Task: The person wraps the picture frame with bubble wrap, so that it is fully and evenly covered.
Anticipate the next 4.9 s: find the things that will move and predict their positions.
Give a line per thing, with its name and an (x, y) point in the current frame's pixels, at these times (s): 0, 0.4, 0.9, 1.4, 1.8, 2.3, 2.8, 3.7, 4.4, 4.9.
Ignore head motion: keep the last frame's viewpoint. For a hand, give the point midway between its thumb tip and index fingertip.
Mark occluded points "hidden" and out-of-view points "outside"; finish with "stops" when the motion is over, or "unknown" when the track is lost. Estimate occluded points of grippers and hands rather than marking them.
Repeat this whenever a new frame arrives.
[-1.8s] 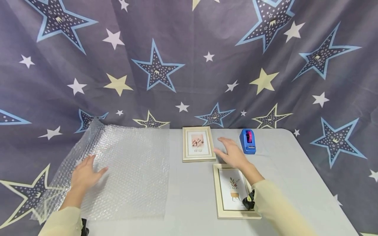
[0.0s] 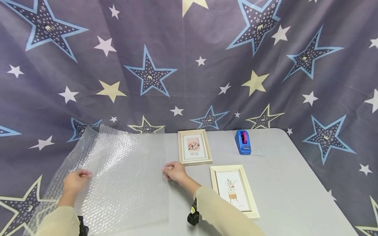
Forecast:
clear bubble wrap sheet: (126, 174) (125, 171) (136, 161) (144, 159) (147, 160) (146, 163) stops
left hand: (87, 174) (82, 170) (94, 146) (110, 142) (115, 143) (117, 141) (132, 150) (194, 167) (207, 181) (206, 174)
right hand: (160, 168) (163, 173) (169, 173) (174, 175) (174, 175) (176, 173) (195, 166) (243, 171) (242, 179) (242, 177)

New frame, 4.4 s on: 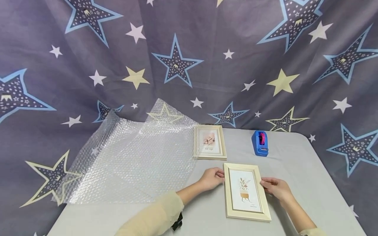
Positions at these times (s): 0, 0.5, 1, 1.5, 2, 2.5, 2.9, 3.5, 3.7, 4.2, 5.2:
cream picture frame with plant print: (245, 191) (243, 186) (239, 178) (236, 174) (224, 160) (201, 147) (186, 142) (170, 143) (167, 147) (165, 152) (167, 153)
left hand: (221, 176) (220, 170) (217, 165) (214, 163) (201, 149) (178, 139) (164, 136) (149, 139) (147, 144) (145, 149) (148, 151)
right hand: (256, 180) (257, 177) (255, 173) (251, 171) (237, 156) (217, 145) (202, 140) (184, 142) (181, 147) (177, 154) (180, 153)

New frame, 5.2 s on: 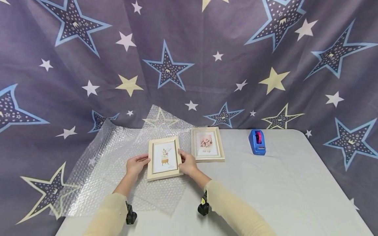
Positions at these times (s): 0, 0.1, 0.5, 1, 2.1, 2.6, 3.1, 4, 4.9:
right hand: (177, 157) (177, 157) (176, 157) (175, 157) (175, 158) (176, 159) (180, 187) (175, 173) (176, 164)

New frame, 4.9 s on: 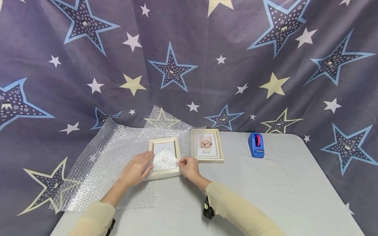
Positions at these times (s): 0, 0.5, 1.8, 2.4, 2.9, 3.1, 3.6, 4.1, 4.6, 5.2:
left hand: (150, 160) (155, 166) (154, 168) (153, 165) (138, 138) (136, 133) (144, 128) (148, 127) (156, 125) (157, 149)
right hand: (176, 163) (177, 162) (170, 169) stops

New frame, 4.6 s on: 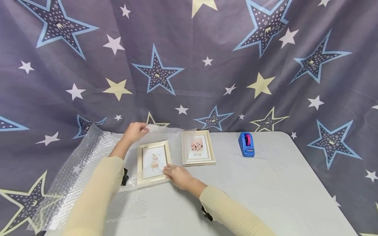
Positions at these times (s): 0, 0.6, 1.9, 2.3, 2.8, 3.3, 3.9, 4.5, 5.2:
left hand: (144, 130) (146, 155) (148, 173) stops
right hand: (161, 173) (161, 174) (161, 173) (160, 173) (160, 173) (169, 163) (193, 143) (181, 151) (175, 151)

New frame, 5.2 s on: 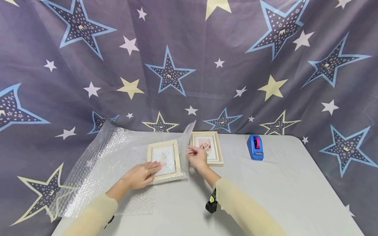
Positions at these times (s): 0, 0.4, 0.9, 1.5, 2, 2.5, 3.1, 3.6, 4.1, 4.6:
left hand: (155, 170) (155, 172) (156, 171) (157, 167) (160, 160) (160, 160) (160, 159) (150, 152) (114, 161) (109, 164)
right hand: (184, 151) (170, 157) (168, 161) (167, 164) (167, 164) (172, 164) (167, 169) stops

